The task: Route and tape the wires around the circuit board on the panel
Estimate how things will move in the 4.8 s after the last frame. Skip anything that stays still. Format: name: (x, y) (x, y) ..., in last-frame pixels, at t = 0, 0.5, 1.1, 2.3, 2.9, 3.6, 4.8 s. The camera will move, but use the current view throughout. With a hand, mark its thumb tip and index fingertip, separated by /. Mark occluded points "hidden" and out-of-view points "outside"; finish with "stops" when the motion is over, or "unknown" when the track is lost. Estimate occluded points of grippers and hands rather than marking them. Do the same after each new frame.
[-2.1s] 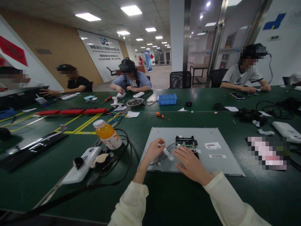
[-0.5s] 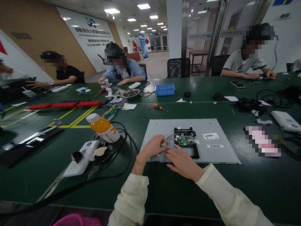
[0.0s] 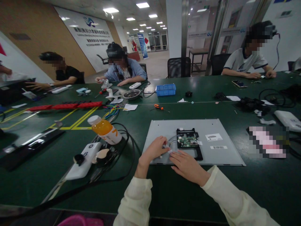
long white tape strip: (168, 149) (169, 149) (170, 149) (165, 129) stops
small white tape piece: (199, 143) (199, 143) hidden (199, 141) (202, 140) (209, 137) hidden
small white tape square: (182, 129) (182, 129) (182, 129) (182, 129) (182, 129) (181, 126) (183, 123)
left hand: (168, 149)/(166, 146) (166, 145)/(167, 145) (173, 149)/(174, 147) (167, 135)/(166, 138) (177, 130)/(179, 127) (181, 128)/(183, 127) (187, 139)/(184, 129)
right hand: (173, 168)/(169, 160) (174, 167)/(169, 160) (188, 149)/(182, 146) (202, 144)/(201, 140) (205, 140)/(204, 137) (208, 138)/(205, 134) (194, 144)/(193, 132)

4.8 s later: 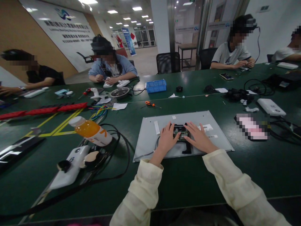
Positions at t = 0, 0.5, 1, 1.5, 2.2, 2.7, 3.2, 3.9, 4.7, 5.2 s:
small white tape square: (174, 117) (174, 117) (174, 117) (174, 117) (174, 117) (174, 118) hidden hidden (182, 123) (182, 123)
left hand: (179, 133)/(175, 124) (180, 139)/(175, 124) (181, 141)/(175, 127) (181, 141)/(174, 127) (181, 141)/(174, 127) (182, 141)/(175, 127) (181, 142)/(174, 128) (181, 141)/(175, 127) (182, 141)/(174, 126) (185, 143)/(187, 132)
right hand: (185, 137)/(184, 126) (184, 138)/(183, 125) (194, 122)/(193, 119) (203, 131)/(200, 128) (199, 124)/(197, 122) (178, 122)/(176, 120) (176, 118)/(177, 119) (183, 124)/(184, 126) (188, 124)/(187, 122) (204, 130)/(201, 126)

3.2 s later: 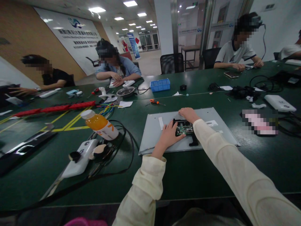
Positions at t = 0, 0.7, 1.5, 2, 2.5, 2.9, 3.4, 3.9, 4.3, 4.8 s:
small white tape piece: hidden hidden hidden (205, 125) (205, 124) (197, 127) (196, 127) (197, 127) (195, 127) hidden
left hand: (185, 135)/(178, 122) (186, 135)/(179, 122) (186, 134)/(178, 121) (190, 136)/(191, 126) unknown
right hand: (180, 113)/(181, 114) (187, 119)/(188, 121) (192, 118)/(190, 117) (209, 124)/(206, 121) (206, 124)/(206, 124) (198, 126)/(198, 126) (196, 127)/(196, 127) (197, 128)/(196, 128) (198, 126)/(196, 125) (196, 127)/(193, 126)

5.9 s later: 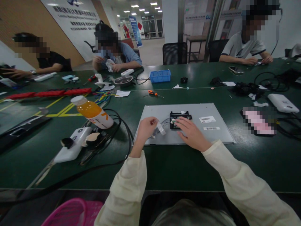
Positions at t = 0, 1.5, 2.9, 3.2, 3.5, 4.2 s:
gray wire bundle: (160, 126) (165, 124) (167, 126) stops
left hand: (157, 122)/(159, 122) (159, 129)/(160, 126) (160, 127)/(161, 124) (159, 124)/(161, 123) (163, 124)/(164, 124) (161, 132)/(165, 130)
right hand: (179, 133)/(174, 124) (163, 147)/(160, 135) (164, 147)/(161, 139) (165, 147)/(161, 140) (182, 126)/(177, 121) (195, 126)/(192, 124)

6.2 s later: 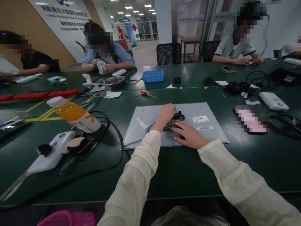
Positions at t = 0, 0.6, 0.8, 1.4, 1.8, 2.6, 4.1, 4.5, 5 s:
small white tape square: (181, 112) (187, 110) (187, 110) (187, 110) (188, 112) hidden hidden hidden hidden
left hand: (175, 109)/(175, 110) (180, 105)/(183, 104) (170, 108)/(173, 104) (168, 122)/(168, 113) (169, 123)/(166, 113) (169, 123)/(164, 112) (168, 123)/(165, 112) (175, 127)/(176, 117) (177, 130)/(181, 123)
right hand: (176, 139)/(170, 129) (176, 139)/(171, 129) (176, 139)/(170, 129) (175, 138)/(171, 129) (189, 113)/(189, 108) (176, 109)/(176, 109) (169, 114)/(168, 115) (189, 112)/(187, 110) (201, 121)/(198, 118)

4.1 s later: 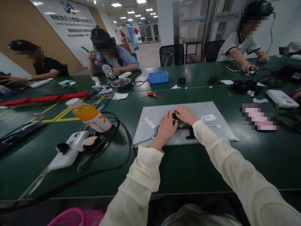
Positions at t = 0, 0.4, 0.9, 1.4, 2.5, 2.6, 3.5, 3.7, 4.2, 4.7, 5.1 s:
small white tape piece: hidden hidden (203, 119) (203, 118) (194, 122) stops
left hand: (176, 121)/(172, 110) (183, 125)/(184, 115) (185, 127)/(188, 121) (186, 128)/(188, 121) (186, 128)/(188, 120) (187, 128)/(190, 119) (186, 130)/(192, 124) (186, 130)/(191, 123) (182, 127)/(186, 119) (151, 126)/(150, 123) (152, 125)/(151, 127)
right hand: (176, 112)/(175, 114) (196, 110)/(193, 108) (208, 119)/(205, 116) (206, 118)/(205, 114) (195, 120)/(195, 121) (194, 120)/(194, 122) (193, 121)/(191, 120) (192, 122)/(190, 121) (195, 119)/(192, 119) stops

